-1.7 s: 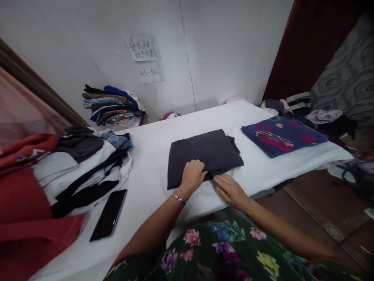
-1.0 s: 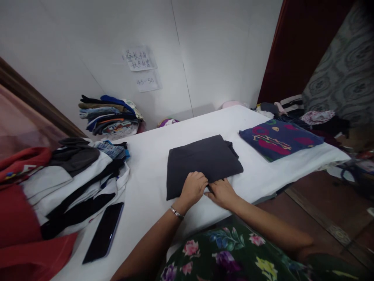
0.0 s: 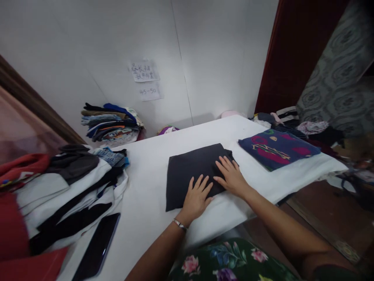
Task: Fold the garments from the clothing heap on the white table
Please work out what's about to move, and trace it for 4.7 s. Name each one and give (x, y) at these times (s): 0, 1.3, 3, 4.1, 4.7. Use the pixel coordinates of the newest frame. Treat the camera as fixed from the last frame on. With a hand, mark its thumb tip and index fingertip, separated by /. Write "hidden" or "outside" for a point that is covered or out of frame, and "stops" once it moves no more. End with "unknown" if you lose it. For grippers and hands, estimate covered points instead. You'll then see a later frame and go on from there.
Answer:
dark gray folded garment: (199, 173) (196, 175) (243, 121) (217, 136) (217, 136)
red button-up jacket: (15, 230) (15, 230) (15, 230) (15, 230) outside
left hand: (213, 198)/(214, 183) (169, 172)/(173, 175) (237, 135)/(233, 136) (148, 179)/(147, 184) outside
right hand: (216, 178)/(215, 164) (229, 168)/(233, 156) (249, 128)/(250, 124) (208, 204)/(198, 198) (191, 208)/(181, 203)

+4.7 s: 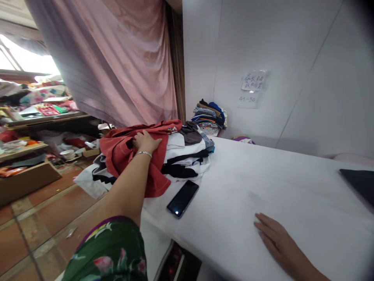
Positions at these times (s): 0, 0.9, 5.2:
red button-up jacket: (133, 156) (151, 153) (347, 243)
left hand: (161, 139)/(144, 132) (157, 115)/(152, 113) (261, 166)/(259, 167)
right hand: (262, 239)/(255, 223) (262, 233)/(254, 225) (370, 198)/(359, 208)

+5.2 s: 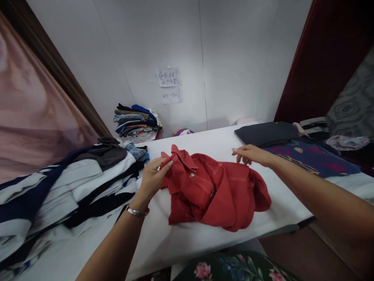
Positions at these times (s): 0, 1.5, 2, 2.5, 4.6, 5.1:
red button-up jacket: (213, 190) hidden hidden (207, 177) (213, 180) (212, 178)

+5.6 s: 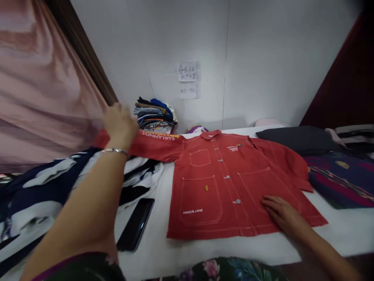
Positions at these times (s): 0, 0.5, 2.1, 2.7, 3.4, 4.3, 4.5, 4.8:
red button-up jacket: (226, 183) (224, 183) (226, 181) (224, 179) (230, 182) (212, 182) (210, 183) (213, 183)
right hand: (266, 206)/(259, 201) (274, 188)/(272, 181) (312, 154)/(305, 153) (272, 152)/(266, 152) (294, 195)/(282, 186) (244, 214)/(239, 211) (244, 195)/(238, 186) (244, 191)/(239, 183)

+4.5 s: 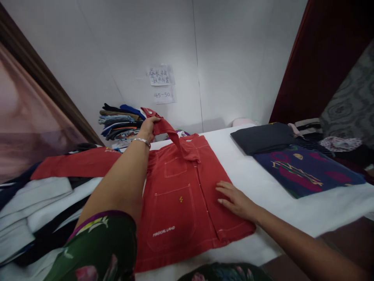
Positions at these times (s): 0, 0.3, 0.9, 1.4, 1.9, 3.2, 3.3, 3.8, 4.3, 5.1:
left hand: (162, 121)/(161, 118) (191, 131)/(190, 127) (221, 208)/(225, 203) (238, 236)/(234, 209) (238, 245)/(233, 214) (249, 257)/(234, 225) (247, 251)/(235, 227) (227, 228)/(222, 208) (228, 229)/(224, 208) (230, 231)/(225, 210)
right hand: (219, 204)/(213, 194) (219, 199)/(215, 190) (228, 189)/(224, 174) (229, 192)/(224, 181) (238, 199)/(235, 189) (218, 203)/(217, 193) (214, 195)/(214, 184) (195, 157)/(199, 148) (199, 156)/(203, 151) (225, 199)/(222, 189)

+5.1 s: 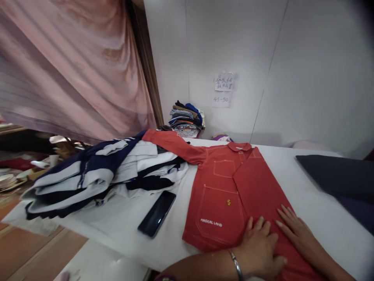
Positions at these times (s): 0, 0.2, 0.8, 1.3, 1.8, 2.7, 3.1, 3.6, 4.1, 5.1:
red button-up jacket: (237, 197) (237, 197) (235, 195) (235, 198) (238, 203) (260, 210) (263, 210) (257, 204) (257, 203) (252, 202)
left hand: (291, 265)/(282, 237) (241, 194)/(236, 182) (162, 137)/(159, 138) (179, 128)/(177, 124) (219, 191)/(222, 181) (248, 214)/(249, 205) (248, 188)/(250, 193) (229, 172)/(239, 179) (236, 188)/(236, 188) (232, 194)/(229, 185)
right hand: (277, 225)/(272, 212) (279, 225)/(269, 215) (280, 231)/(272, 218) (269, 208)/(266, 192) (243, 163)/(241, 162) (287, 101)/(280, 107) (279, 122)/(278, 121) (262, 220)/(242, 209) (279, 232)/(252, 216) (226, 163)/(228, 158)

